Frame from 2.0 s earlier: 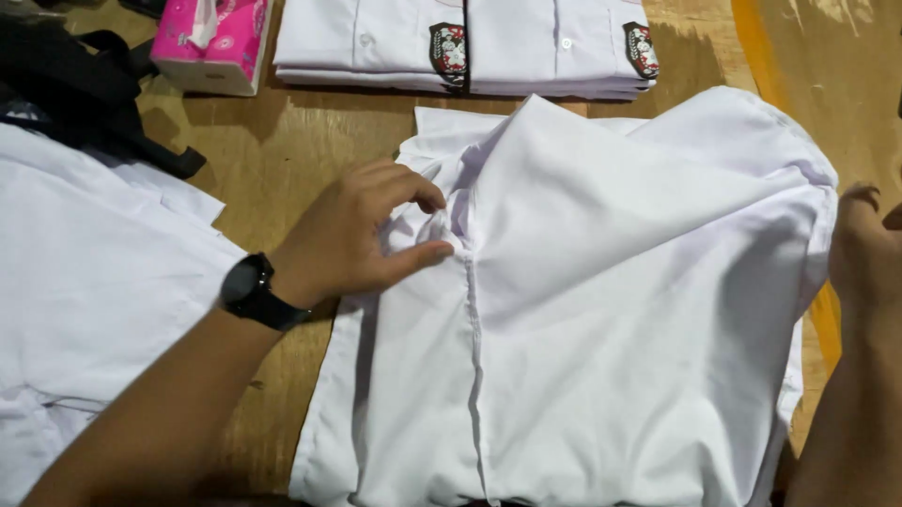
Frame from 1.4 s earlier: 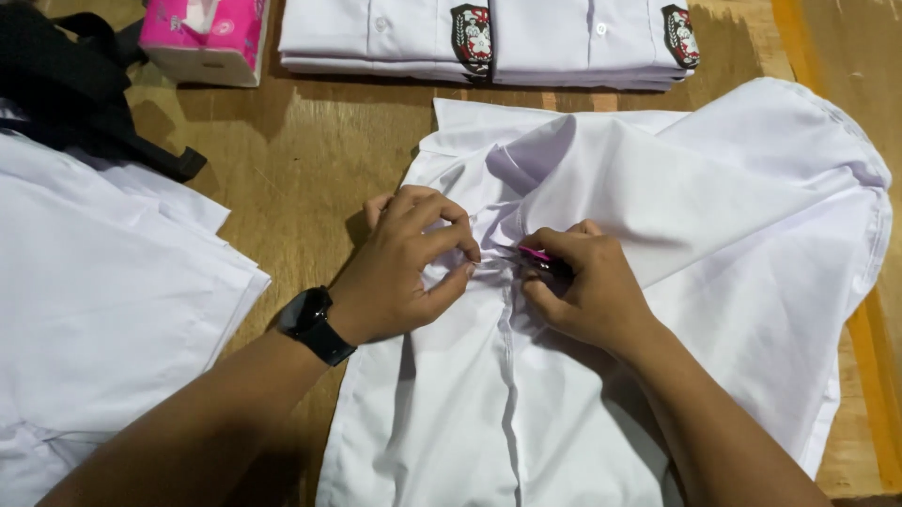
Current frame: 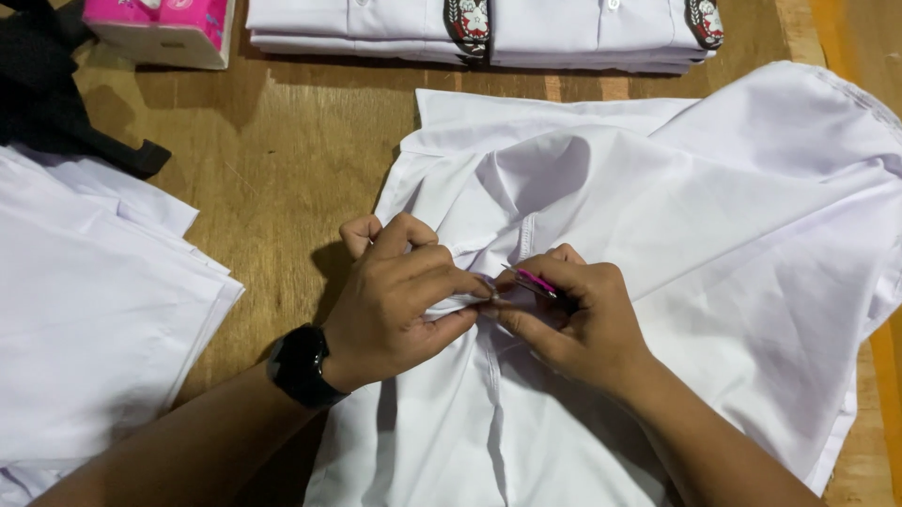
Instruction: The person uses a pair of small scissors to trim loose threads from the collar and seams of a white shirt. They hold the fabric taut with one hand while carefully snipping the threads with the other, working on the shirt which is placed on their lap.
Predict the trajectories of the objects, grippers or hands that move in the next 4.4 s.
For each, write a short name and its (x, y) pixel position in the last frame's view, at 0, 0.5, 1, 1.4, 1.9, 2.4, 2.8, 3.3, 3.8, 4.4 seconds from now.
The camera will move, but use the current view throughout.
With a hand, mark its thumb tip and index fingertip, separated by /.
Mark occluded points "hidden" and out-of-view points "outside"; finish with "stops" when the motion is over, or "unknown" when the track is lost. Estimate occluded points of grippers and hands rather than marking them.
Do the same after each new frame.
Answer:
white shirt with blue collar label: (648, 296) (654, 291) (678, 285) (663, 292) (652, 294) (679, 290) (706, 295) (673, 285) (699, 310) (697, 315)
pink and black thread snips: (537, 283) (562, 271) (589, 288) (556, 302) (549, 278) (578, 283) (583, 268) (553, 283) (599, 256) (599, 246)
left hand: (484, 305)/(484, 293) (485, 308)/(485, 294) (482, 307)/(479, 300) (494, 318)/(482, 298) (496, 327)/(501, 294) (508, 340)/(518, 343) (497, 327)/(498, 309) (479, 284)/(463, 272) (437, 232)/(430, 234) (461, 242)/(465, 241)
right hand: (501, 323)/(495, 288) (522, 303)/(511, 299) (544, 324)/(540, 294) (519, 326)/(516, 297) (523, 304)/(523, 313) (550, 309)/(528, 242) (557, 288)/(552, 273) (531, 335)/(550, 273) (559, 275)/(567, 247) (571, 279)/(568, 252)

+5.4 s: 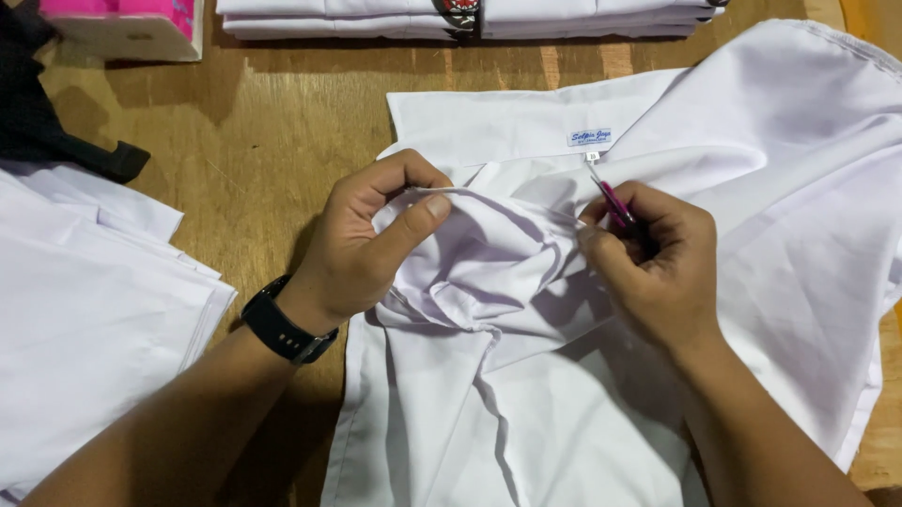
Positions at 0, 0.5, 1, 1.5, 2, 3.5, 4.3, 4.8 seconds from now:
white shirt with blue collar label: (606, 324) (683, 294) (694, 257) (675, 260) (686, 261) (558, 324) (616, 275) (694, 274)
pink and black thread snips: (615, 206) (582, 236) (580, 222) (579, 217) (583, 216) (574, 245) (684, 167) (554, 259)
left hand: (439, 211)/(449, 208) (478, 255)/(479, 208) (499, 278)/(517, 255) (505, 257)/(531, 234) (531, 221)/(533, 216) (403, 189)/(394, 161) (400, 90)/(412, 55) (420, 222)/(460, 145)
right hand: (589, 238)/(581, 223) (534, 257)/(530, 236) (555, 245)/(538, 245) (556, 239)/(541, 236) (558, 234)/(545, 232) (550, 286)/(553, 255) (674, 212)/(686, 194) (541, 276)/(535, 234)

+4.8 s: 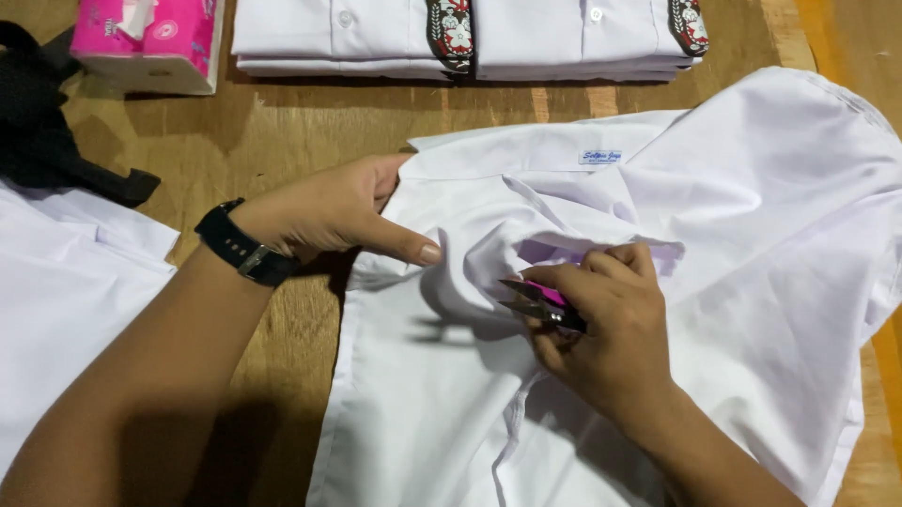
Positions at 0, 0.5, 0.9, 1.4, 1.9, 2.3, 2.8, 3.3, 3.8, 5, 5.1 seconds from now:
white shirt with blue collar label: (674, 317) (572, 326) (558, 347) (573, 339) (603, 321) (612, 295) (613, 276) (625, 302) (602, 310) (632, 252) (630, 246)
pink and black thread snips: (544, 301) (642, 256) (626, 278) (623, 260) (478, 407) (687, 350) (634, 333) (528, 267) (764, 331) (651, 307) (642, 299)
left hand: (418, 266)/(455, 194) (356, 199)/(407, 115) (363, 244)/(407, 198) (403, 248)/(445, 170) (407, 115)/(331, 51) (531, 332)/(534, 279) (491, 248)/(491, 254) (471, 209)/(489, 224) (438, 167)/(450, 189) (565, 338)/(556, 333) (552, 322)/(556, 308)
right hand: (533, 318)/(526, 278) (584, 277)/(564, 254) (545, 306)/(550, 298) (557, 289)/(573, 303) (479, 407)/(472, 398) (578, 342)/(648, 279) (554, 315)/(572, 300) (476, 295)/(486, 305) (663, 341)/(671, 334) (572, 323)/(576, 311) (561, 324)/(566, 284)

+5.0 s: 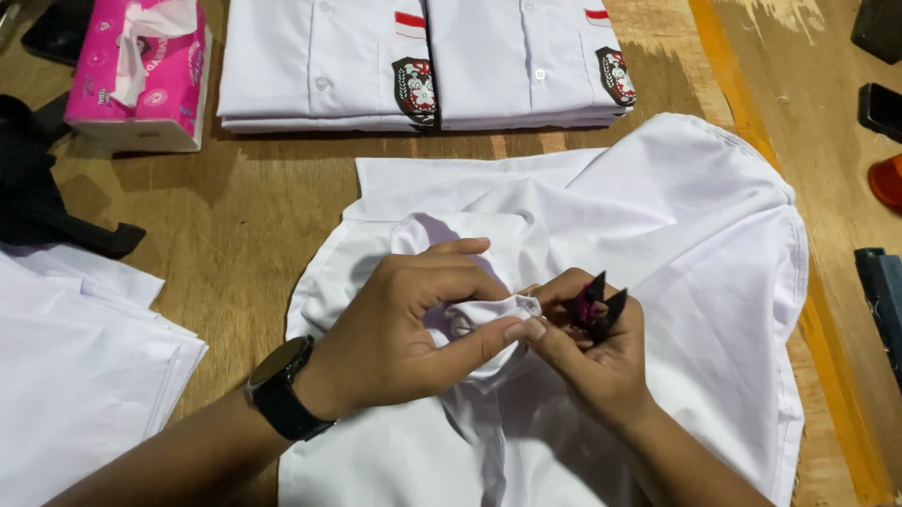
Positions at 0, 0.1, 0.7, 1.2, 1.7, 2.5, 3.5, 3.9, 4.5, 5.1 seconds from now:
white shirt with blue collar label: (571, 261) (570, 256) (619, 267) (639, 295) (635, 300) (632, 294) (641, 301) (629, 302) (553, 297) (547, 296)
pink and black thread snips: (595, 308) (587, 303) (586, 309) (584, 281) (580, 278) (577, 280) (563, 292) (535, 280) (496, 355) (483, 352)
left hand: (516, 335)/(510, 333) (506, 323)/(510, 311) (499, 334)/(518, 309) (503, 319)/(510, 320) (498, 314)/(499, 318) (504, 312)/(511, 306) (478, 311)/(470, 305) (460, 305)/(452, 319) (441, 329)/(431, 344) (437, 328)/(433, 347)
right hand: (529, 328)/(532, 317) (520, 330)/(522, 294) (519, 327)/(521, 308) (530, 307)/(520, 301) (533, 301)/(521, 300) (534, 301)/(521, 295) (512, 317)/(512, 302) (556, 290)/(507, 314) (498, 359)/(467, 377) (488, 363)/(462, 363)

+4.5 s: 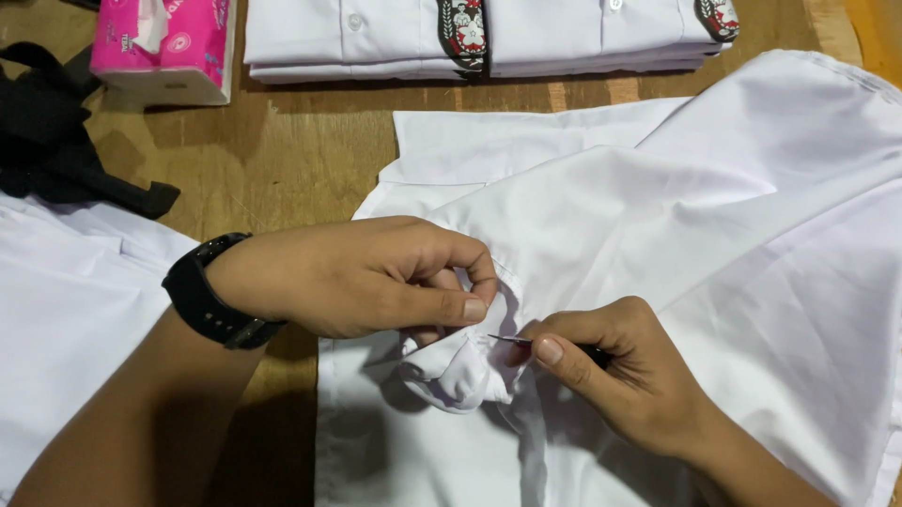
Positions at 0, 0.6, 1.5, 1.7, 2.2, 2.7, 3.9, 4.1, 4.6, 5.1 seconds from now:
white shirt with blue collar label: (606, 282) (600, 282) (617, 284) (618, 288) (625, 285) (614, 282) (607, 281) stops
pink and black thread snips: (536, 344) (523, 337) (556, 314) (560, 316) (558, 316) (582, 335) (582, 330) (588, 329) (584, 324) (587, 320)
left hand: (474, 313)/(464, 328) (470, 313)/(466, 332) (455, 347)/(468, 320) (446, 362)/(457, 304) (469, 331)/(474, 323) (494, 288)/(496, 287) (506, 273)/(508, 261) (504, 276)/(511, 265) (512, 279)/(518, 271) (512, 279)/(517, 265)
right hand: (537, 349)/(503, 363) (528, 350)/(499, 346) (493, 343)/(495, 336) (495, 338)/(496, 335) (497, 342)/(496, 335) (542, 354)/(550, 301) (536, 342)/(552, 293) (548, 341)/(558, 291) (551, 334)/(557, 291) (558, 330)/(567, 294)

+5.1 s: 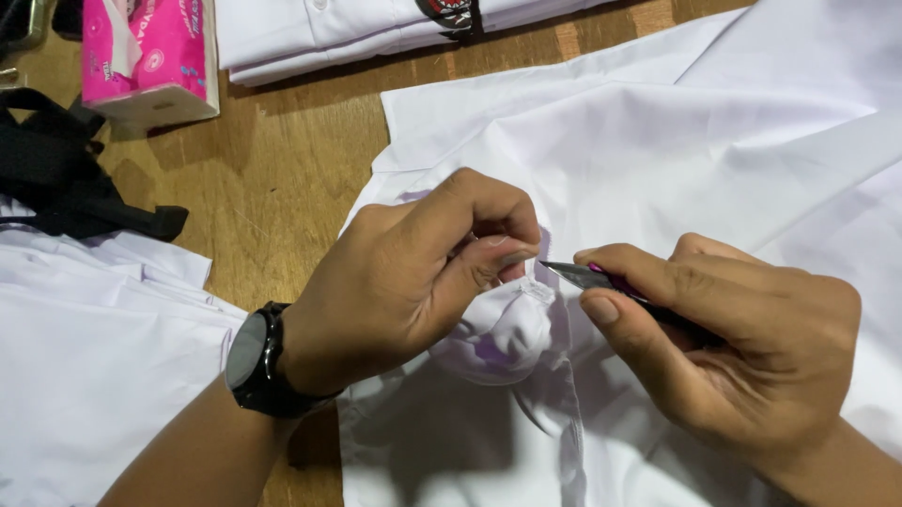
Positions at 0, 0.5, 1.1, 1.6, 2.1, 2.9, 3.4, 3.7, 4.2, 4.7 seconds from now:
white shirt with blue collar label: (641, 239) (577, 276) (637, 225) (672, 237) (668, 242) (680, 214) (750, 245) (695, 250) stops
pink and black thread snips: (620, 289) (632, 276) (610, 288) (645, 399) (597, 430) (652, 265) (649, 261) (607, 284) stops
left hand: (517, 255)/(522, 237) (303, 109)/(325, 123) (426, 286)/(432, 212) (529, 349)/(529, 354) (507, 323)/(538, 324) (549, 321)/(549, 338) (547, 294)/(564, 283) (548, 294)/(566, 289) (546, 284)/(555, 274) (550, 281)/(558, 267)
right hand: (585, 303)/(594, 261) (593, 311)/(595, 260) (554, 330)/(547, 271) (578, 354)/(584, 332) (535, 361)/(533, 349) (605, 294)/(588, 274) (724, 264)/(593, 260) (656, 298)/(579, 312) (654, 284)/(591, 306) (638, 293)/(584, 309)

